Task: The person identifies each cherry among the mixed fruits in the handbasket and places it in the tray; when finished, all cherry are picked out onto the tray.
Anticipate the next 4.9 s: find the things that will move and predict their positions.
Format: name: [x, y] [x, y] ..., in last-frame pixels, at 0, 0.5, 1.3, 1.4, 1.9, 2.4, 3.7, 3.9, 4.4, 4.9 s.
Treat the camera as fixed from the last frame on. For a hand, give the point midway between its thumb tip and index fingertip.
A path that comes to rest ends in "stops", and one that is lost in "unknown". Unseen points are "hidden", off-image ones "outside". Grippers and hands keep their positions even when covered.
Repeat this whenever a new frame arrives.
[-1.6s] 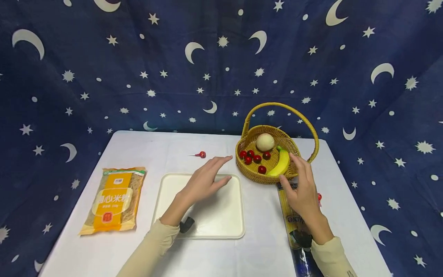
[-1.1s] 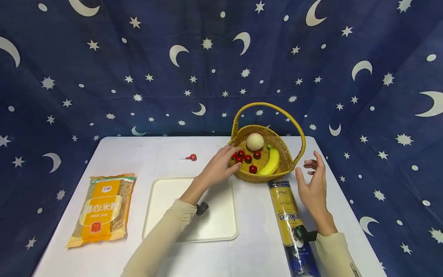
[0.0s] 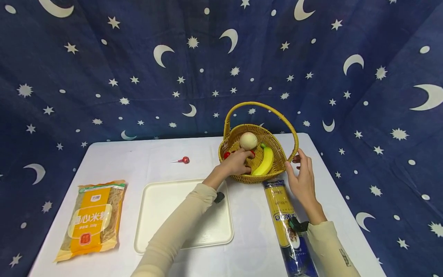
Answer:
dark red cherry: hidden hidden hidden hidden [250, 162] [248, 155] [158, 191] [156, 195] [158, 200] [158, 201]
left hand: [254, 164] [255, 169] [252, 172] [251, 172] [256, 164] [249, 156] [163, 191] [161, 195] [164, 200] [169, 190]

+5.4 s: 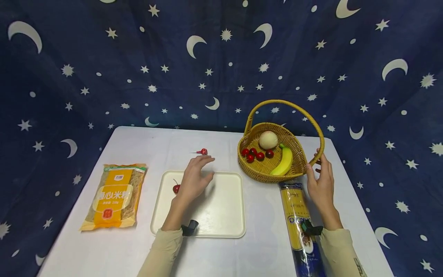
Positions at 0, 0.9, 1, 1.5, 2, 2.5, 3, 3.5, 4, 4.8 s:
red cherry: [250, 158] hidden hidden hidden hidden hidden [265, 152] [252, 148] [233, 150] [193, 165]
left hand: [215, 167] [262, 154] [262, 155] [258, 161] [261, 161] [264, 162] [272, 155] [260, 149] [239, 151] [199, 164]

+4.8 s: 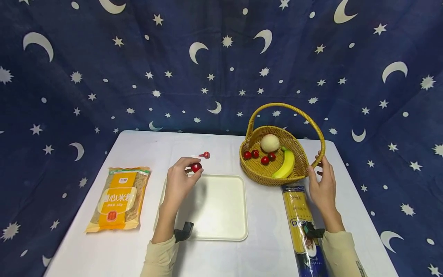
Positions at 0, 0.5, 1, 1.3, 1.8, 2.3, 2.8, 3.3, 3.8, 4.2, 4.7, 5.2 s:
red cherry: [196, 167] [195, 180] [199, 186] stops
red cherry: [255, 154] [255, 154] [255, 154] [255, 154] [255, 154] [255, 154] [255, 154] hidden hidden hidden [264, 151] [257, 150]
left hand: [202, 167] [201, 180] [203, 186] [203, 184] [212, 175] [236, 159] [260, 150] [264, 151] [261, 158] [261, 159] [268, 153] [262, 150]

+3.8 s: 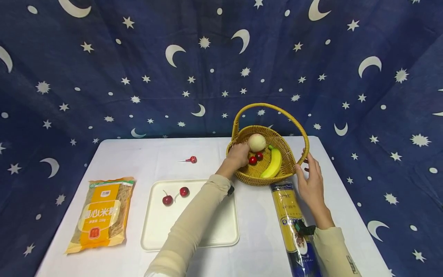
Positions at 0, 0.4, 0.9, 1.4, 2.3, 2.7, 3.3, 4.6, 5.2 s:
red cherry: hidden hidden [250, 152] [242, 151] [191, 164] [185, 173] [201, 188] stops
left hand: [248, 158] [248, 159] [255, 153] [247, 150] [198, 163] [193, 172] [208, 187] [214, 182] [236, 161]

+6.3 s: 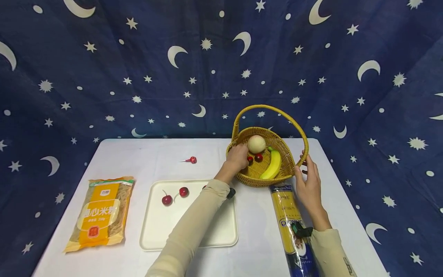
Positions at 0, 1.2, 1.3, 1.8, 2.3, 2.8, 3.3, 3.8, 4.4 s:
red cherry: hidden [248, 152] [247, 152] [233, 155] [206, 166] [173, 189] [159, 212] [163, 216] [164, 218]
left hand: [248, 160] [255, 153] [253, 153] [239, 157] [212, 168] [179, 191] [164, 214] [168, 218] [175, 207]

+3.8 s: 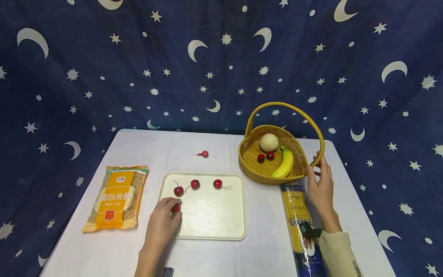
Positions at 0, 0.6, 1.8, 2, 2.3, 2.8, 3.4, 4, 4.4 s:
dark red cherry: [261, 158] [261, 158] [261, 158] [261, 158] [262, 157] [265, 155] [268, 153] [261, 148] [237, 149]
left hand: [180, 209] [187, 199] [270, 154] [271, 152] [269, 154] [266, 159] [271, 156] [267, 149] [243, 149]

